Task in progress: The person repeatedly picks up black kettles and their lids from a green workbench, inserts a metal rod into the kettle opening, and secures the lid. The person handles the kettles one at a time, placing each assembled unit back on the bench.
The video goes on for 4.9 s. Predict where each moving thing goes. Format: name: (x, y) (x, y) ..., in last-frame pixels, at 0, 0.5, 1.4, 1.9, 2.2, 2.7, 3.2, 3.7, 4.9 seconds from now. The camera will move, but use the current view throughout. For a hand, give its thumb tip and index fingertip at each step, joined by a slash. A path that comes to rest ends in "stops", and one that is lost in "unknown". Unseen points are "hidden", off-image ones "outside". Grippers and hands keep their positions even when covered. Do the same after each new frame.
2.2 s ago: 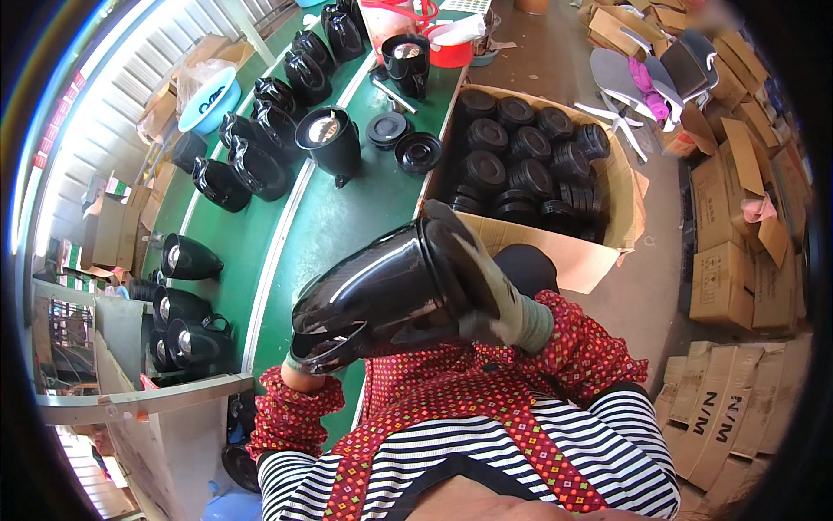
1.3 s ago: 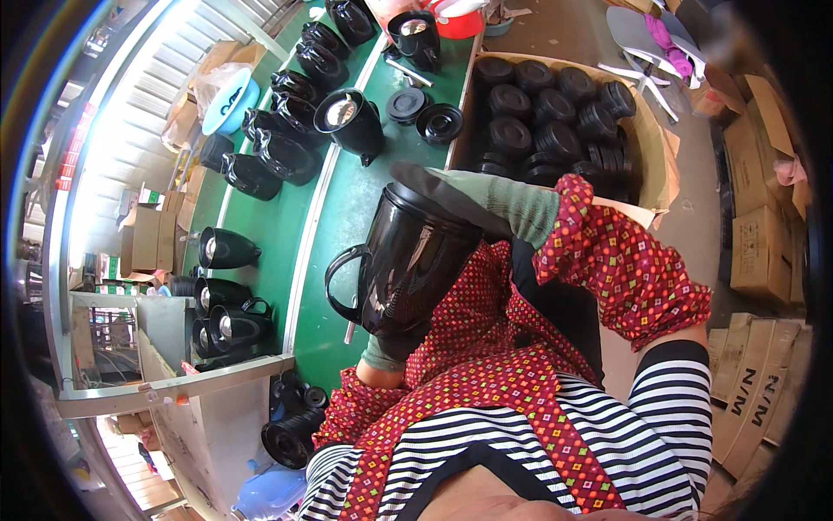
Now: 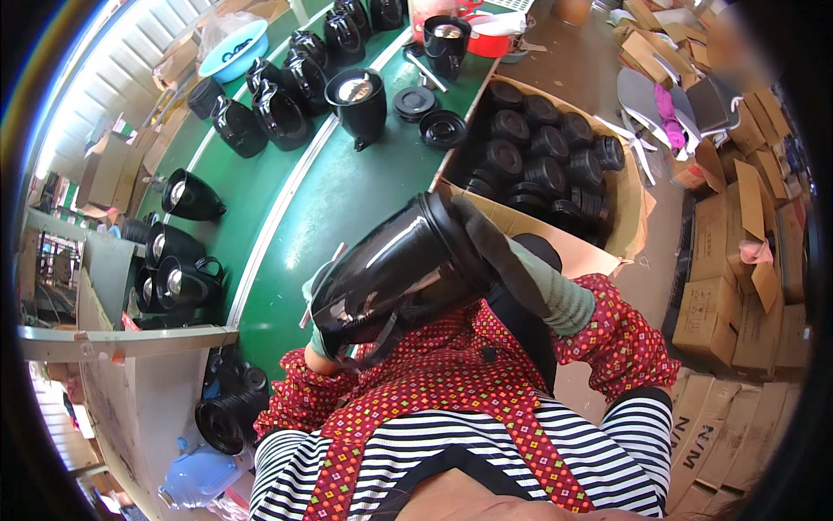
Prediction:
black kettle: (397, 271) (408, 318) (418, 290) (422, 258) (417, 281) (413, 283) (397, 272) (406, 279) (477, 310)
round black lid: (462, 244) (457, 328) (503, 276) (505, 255) (497, 275) (469, 272) (455, 258) hidden (471, 262)
left hand: (362, 288)/(361, 255) (417, 305)/(432, 278) (378, 292)/(361, 244) (353, 240)/(354, 220) (362, 282)/(362, 247) (392, 278)/(420, 254) (360, 253)/(353, 240) (405, 336)/(400, 250) (413, 330)/(413, 274)
right hand: (469, 224)/(441, 195) (443, 381)/(420, 266) (499, 225)/(443, 232) (505, 219)/(465, 197) (506, 217)/(455, 217) (460, 336)/(440, 249) (457, 279)/(468, 223) (456, 329)/(429, 258) (490, 238)/(484, 245)

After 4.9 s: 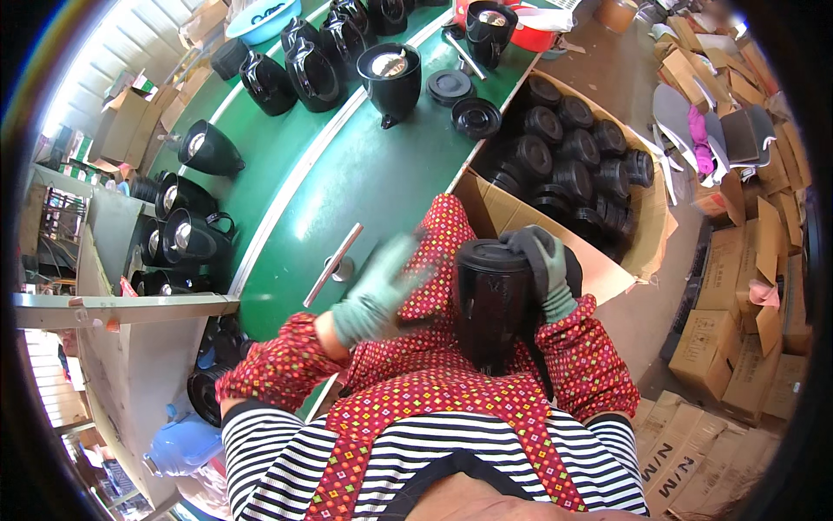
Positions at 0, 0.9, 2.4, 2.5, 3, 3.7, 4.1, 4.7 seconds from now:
black kettle: (495, 306) (505, 252) (505, 252) (505, 252) (505, 252) (497, 272) (492, 273) (335, 172)
metal T-handle wrench: (335, 266) (478, 214) hidden hidden (485, 249) (413, 191) (362, 235) (365, 249)
round black lid: (495, 257) (509, 230) (509, 230) (509, 230) (509, 230) (504, 239) (508, 225) hidden
left hand: (427, 318)/(436, 262) (459, 230)/(468, 187) (520, 265)/(523, 198) (515, 266)/(519, 196) (468, 266)/(494, 208) (394, 213)/(394, 189) (363, 263)/(345, 224) (320, 216)/(330, 208)
right hand: (516, 234)/(509, 240) (490, 202)/(472, 168) (503, 274)/(481, 225) (501, 272)/(481, 224) (484, 274)/(503, 236) (515, 284)/(520, 225) (513, 265)/(525, 231) (464, 189)/(459, 180)

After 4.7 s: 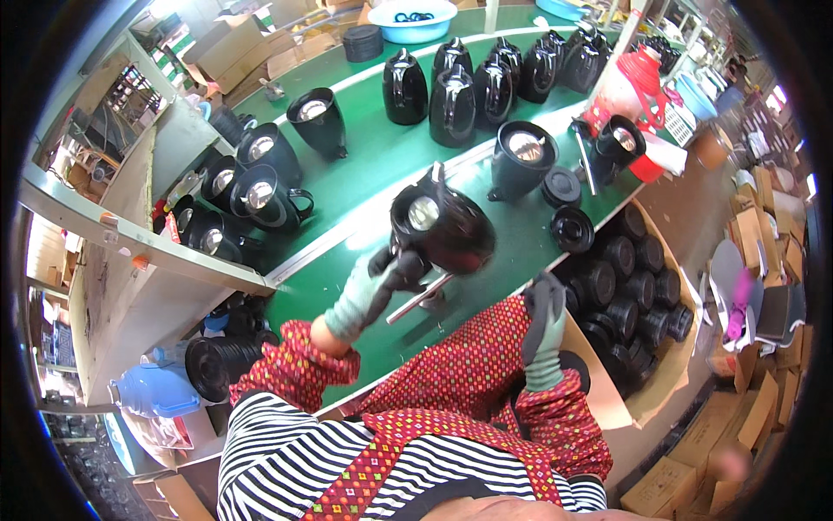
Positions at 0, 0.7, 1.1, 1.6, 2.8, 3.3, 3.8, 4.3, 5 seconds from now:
black kettle: (442, 228) (416, 127) stops
black kettle: (319, 124) (312, 120) (326, 138) (426, 246) (426, 293) (349, 277) (363, 295) (485, 330) (502, 362)
round black lid: (571, 229) (571, 229) (571, 229) (571, 229) (562, 232) (526, 243) stops
round black lid: hidden hidden hidden hidden hidden hidden (613, 318) (618, 330) (580, 383)
left hand: (410, 260)/(417, 253) (354, 130)/(314, 110) (333, 152)/(317, 137) (394, 305)/(401, 281) (396, 269)/(431, 264) (351, 253)/(370, 249) (353, 265)/(369, 262) (436, 294)/(464, 297) (477, 345)/(496, 340)
right hand: (536, 288)/(533, 276) (511, 315)/(511, 305) (508, 309)/(509, 299) (459, 249)/(468, 224) (569, 242)/(577, 248) (514, 280)/(518, 256) (619, 297)/(635, 317) (626, 342)/(625, 299) (560, 431)/(591, 342)

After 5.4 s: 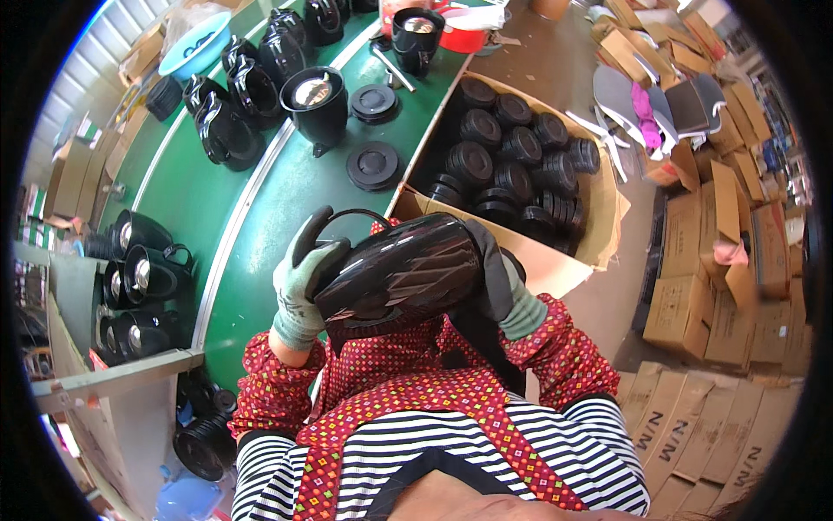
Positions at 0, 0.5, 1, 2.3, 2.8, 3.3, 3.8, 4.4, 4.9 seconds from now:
black kettle: (397, 274) (402, 264) (395, 288) (398, 297) (410, 315) (409, 309) (411, 299) (377, 336) (397, 273)
round black lid: (476, 258) (479, 258) (480, 264) (488, 274) (490, 301) (477, 298) (485, 294) (455, 343) (486, 264)
left hand: (354, 270)/(333, 239) (346, 254)/(336, 228) (348, 281)/(324, 251) (360, 302)/(331, 258) (358, 310)/(358, 276) (364, 294)/(363, 259) (374, 289)/(390, 252) (367, 323)/(387, 279) (291, 235)/(336, 222)
right hand: (477, 232)/(438, 219) (481, 222)/(441, 202) (464, 229)/(441, 199) (469, 271)/(460, 204) (468, 230)/(421, 247) (473, 234)/(420, 238) (454, 248)/(424, 247) (448, 406)/(430, 315) (488, 245)/(462, 207)

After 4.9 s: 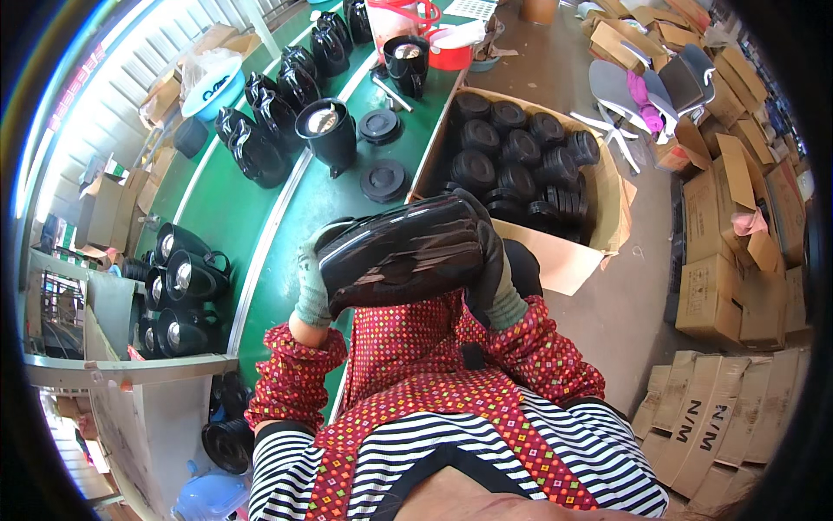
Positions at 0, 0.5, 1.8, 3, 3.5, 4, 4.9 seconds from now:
black kettle: (401, 253) (379, 315) (395, 293) (446, 309) (434, 258) stops
metal T-handle wrench: (323, 274) (323, 274) (323, 274) (327, 273) (393, 210) (404, 225) (422, 249)
round black lid: (479, 240) (439, 309) hidden (443, 274) (428, 249) stops
left hand: (313, 230)/(351, 221) (378, 303)/(400, 268) (398, 351)/(398, 289) (328, 313)/(309, 268) (382, 251)/(381, 213) (430, 266)/(453, 223) (425, 281)/(410, 215)
right hand: (478, 222)/(455, 196) (452, 381)/(401, 312) (435, 334)/(403, 289) (437, 290)/(433, 261) (411, 216)/(391, 191) (432, 234)/(423, 223) (422, 250)/(420, 232)

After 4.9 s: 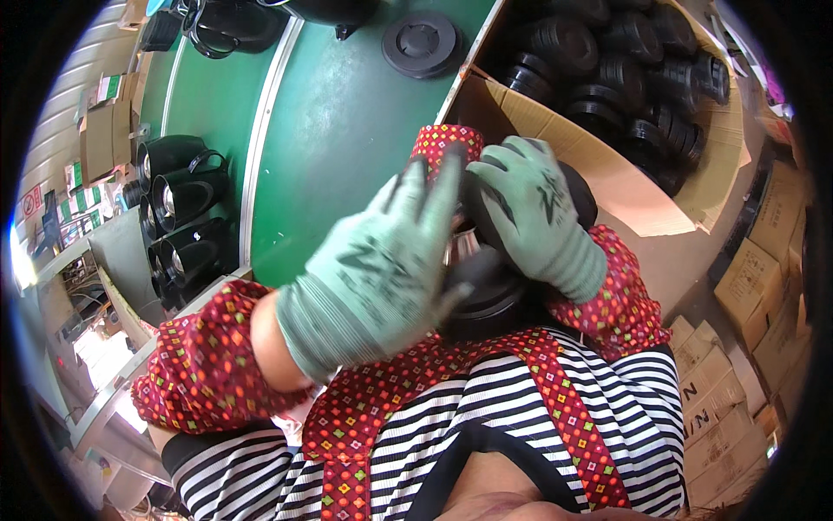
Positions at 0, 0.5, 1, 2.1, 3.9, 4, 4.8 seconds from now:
black kettle: (484, 313) (484, 313) (465, 301) (195, 58) (184, 60) stops
black kettle: (189, 195) (189, 195) (189, 195) (189, 195) (436, 249) (437, 243) (419, 172)
metal T-handle wrench: (462, 241) (477, 219) (351, 149) (322, 217) stops
round black lid: (482, 287) (482, 287) (482, 240) hidden hidden hidden hidden
left hand: (462, 275)/(451, 156) (449, 221)/(459, 183) (336, 188)/(328, 186) (199, 59)/(208, 61) (362, 175)/(427, 183) (366, 175)/(433, 184) (353, 159)/(418, 149)
right hand: (468, 202)/(468, 166) (514, 238)/(502, 175) (487, 292)/(503, 230) (404, 175)/(391, 153) (513, 312)/(448, 215) (496, 285)/(444, 200) (620, 67)/(627, 41)

